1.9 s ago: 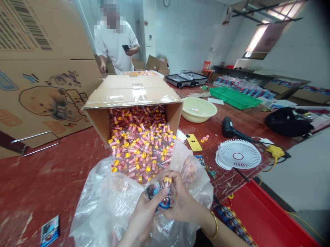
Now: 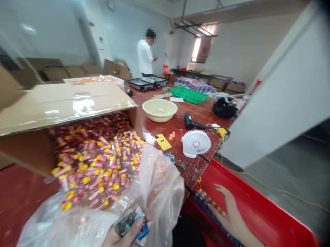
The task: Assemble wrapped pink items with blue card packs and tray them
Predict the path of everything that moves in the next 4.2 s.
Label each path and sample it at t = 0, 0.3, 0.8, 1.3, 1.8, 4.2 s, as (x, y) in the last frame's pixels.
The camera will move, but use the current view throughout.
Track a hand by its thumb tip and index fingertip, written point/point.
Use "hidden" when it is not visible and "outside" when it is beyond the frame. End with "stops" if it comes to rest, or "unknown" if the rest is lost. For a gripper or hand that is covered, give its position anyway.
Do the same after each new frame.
stack of blue card packs: hidden (101, 240) (94, 230) (95, 229) (98, 223) (128, 213)
wrapped pink item with yellow cap: hidden hidden hidden (97, 201) (115, 211) hidden
right hand: (213, 205)/(217, 191) (139, 162)/(138, 160) (130, 162)/(132, 160) (100, 198)/(101, 193) outside/(111, 206) (223, 217)/(227, 199)

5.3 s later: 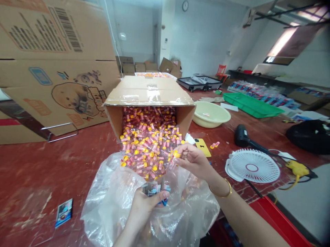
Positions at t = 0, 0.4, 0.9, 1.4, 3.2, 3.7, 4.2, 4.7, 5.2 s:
stack of blue card packs: (154, 191) (153, 191) (157, 192) (157, 190) hidden hidden (165, 189) (148, 194) (150, 192)
wrapped pink item with yellow cap: (174, 160) (169, 172) (174, 172) (171, 176) outside outside hidden hidden hidden
blue card pack: (164, 195) (163, 198) (168, 199) (170, 199) outside outside hidden hidden hidden
left hand: (169, 190)/(165, 189) (169, 188)/(167, 190) (172, 190)/(169, 192) (172, 188)/(172, 189) unknown
right hand: (176, 162)/(178, 156) (168, 168)/(171, 165) (176, 171)/(177, 168) (172, 173)/(174, 171) outside outside (239, 244)/(243, 229) (155, 162)/(158, 158) (169, 164)/(168, 161)

